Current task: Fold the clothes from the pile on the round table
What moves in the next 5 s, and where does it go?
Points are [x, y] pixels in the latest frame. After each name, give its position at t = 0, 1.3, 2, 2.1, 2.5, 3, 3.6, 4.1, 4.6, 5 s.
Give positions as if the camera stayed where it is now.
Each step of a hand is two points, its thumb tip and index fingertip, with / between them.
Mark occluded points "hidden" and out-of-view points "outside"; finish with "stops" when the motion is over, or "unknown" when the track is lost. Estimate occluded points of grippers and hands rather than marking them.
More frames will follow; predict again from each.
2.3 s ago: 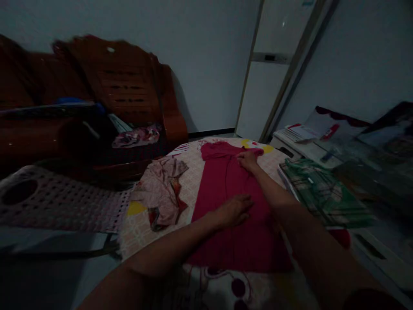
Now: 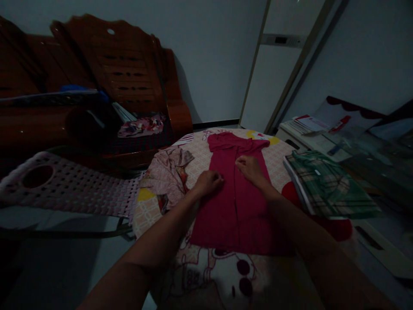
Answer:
magenta T-shirt: [235, 187] [238, 189] [239, 188] [238, 188] [238, 188] [239, 178] [238, 165] [240, 172] [244, 202] [240, 212]
left hand: [221, 180]/[220, 182] [206, 211]/[194, 216] [223, 245]/[228, 233] [221, 248]/[229, 232] [224, 237]/[233, 230] unknown
right hand: [237, 163]/[235, 165] [232, 247]/[231, 248] [247, 230]/[241, 223] [247, 231]/[241, 221] [270, 250]/[259, 240] [279, 219]/[268, 215] [255, 189]/[249, 183] [262, 206]/[260, 208] [272, 259]/[273, 260] [270, 177]/[264, 175]

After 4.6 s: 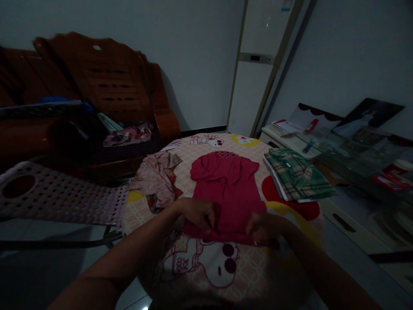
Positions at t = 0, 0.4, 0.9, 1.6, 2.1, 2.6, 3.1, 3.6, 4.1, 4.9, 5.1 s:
magenta T-shirt: [227, 195] [226, 207] [226, 208] [225, 209] [225, 210] [225, 211] [225, 208] stops
left hand: [209, 238]/[208, 238] [209, 164]/[212, 165] [206, 159]/[208, 157] [203, 157]/[201, 158] [200, 155]/[201, 151] [210, 152]/[209, 150] [200, 152]/[198, 147] [196, 164]/[195, 165] [199, 156]/[200, 156] [212, 167]/[211, 169] [224, 156]/[226, 153]
right hand: [253, 241]/[254, 243] [250, 173]/[246, 171] [243, 164]/[241, 164] [257, 162]/[255, 164] [246, 159]/[247, 159] [247, 158]/[248, 158] [242, 160]/[242, 160] [218, 182]/[222, 179] [220, 175]/[218, 174] [225, 183]/[222, 177] [226, 183]/[222, 177]

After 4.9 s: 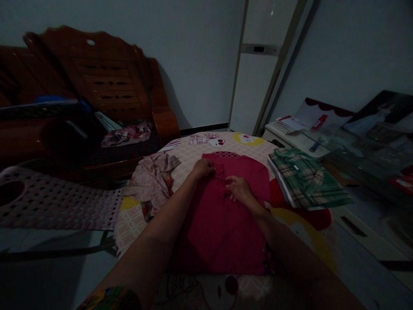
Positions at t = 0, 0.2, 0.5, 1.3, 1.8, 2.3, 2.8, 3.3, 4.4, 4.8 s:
left hand: [213, 169]/[212, 171] [225, 158]/[227, 154] [203, 154]/[204, 150] [208, 154]/[210, 153] [229, 164]/[231, 164] [231, 163]/[233, 159] [205, 157]/[203, 154] [224, 161]/[225, 155] [246, 185]/[246, 184] [239, 189]/[239, 186]

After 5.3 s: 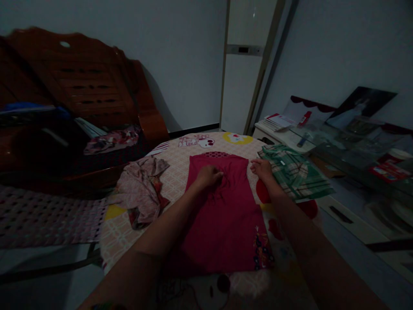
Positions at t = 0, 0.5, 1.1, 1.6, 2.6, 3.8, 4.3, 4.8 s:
left hand: [222, 174]/[219, 177] [219, 169]/[219, 167] [216, 164]/[216, 163] [213, 167]/[214, 167] [211, 168]/[213, 168] [223, 194]/[222, 195] [221, 181]/[221, 174] [218, 179]/[221, 171]
right hand: [253, 164]/[249, 162] [249, 161]/[245, 161] [245, 156]/[243, 155] [244, 160]/[243, 161] [224, 185]/[223, 185] [233, 185]/[230, 185] [230, 188]/[227, 188] [236, 184]/[234, 185]

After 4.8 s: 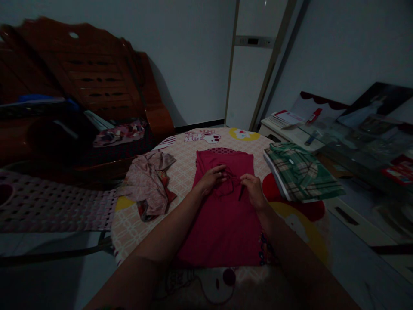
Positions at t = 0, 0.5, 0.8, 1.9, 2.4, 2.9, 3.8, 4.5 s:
left hand: [224, 175]/[227, 167] [227, 176]/[228, 169] [228, 178]/[231, 168] [223, 171]/[226, 167] [223, 176]/[225, 168] [227, 180]/[226, 168] [209, 211]/[212, 203] [211, 205]/[209, 205]
right hand: [242, 181]/[240, 182] [244, 180]/[242, 180] [244, 180]/[242, 180] [233, 188]/[229, 189] [229, 190]/[227, 192] [228, 188]/[227, 190] [243, 211]/[242, 205] [245, 206]/[246, 203]

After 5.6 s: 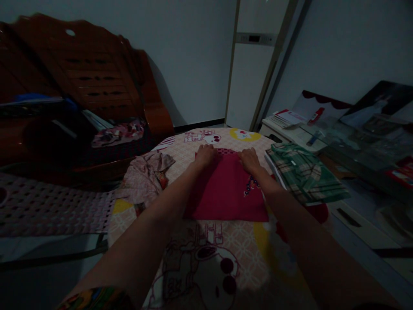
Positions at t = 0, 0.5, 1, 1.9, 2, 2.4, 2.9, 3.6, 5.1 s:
magenta T-shirt: [226, 185] [226, 186] [226, 186] [226, 194] [226, 195] stops
left hand: [216, 155]/[215, 156] [217, 168]/[218, 158] [203, 158]/[202, 154] [194, 184]/[196, 181] [194, 190]/[197, 189] [191, 193]/[198, 193] unknown
right hand: [239, 159]/[237, 158] [242, 171]/[241, 164] [248, 161]/[247, 154] [261, 189]/[256, 184] [264, 195]/[255, 187] [266, 197]/[258, 194] [258, 183]/[252, 184] [236, 189]/[233, 178] [237, 189]/[234, 178]

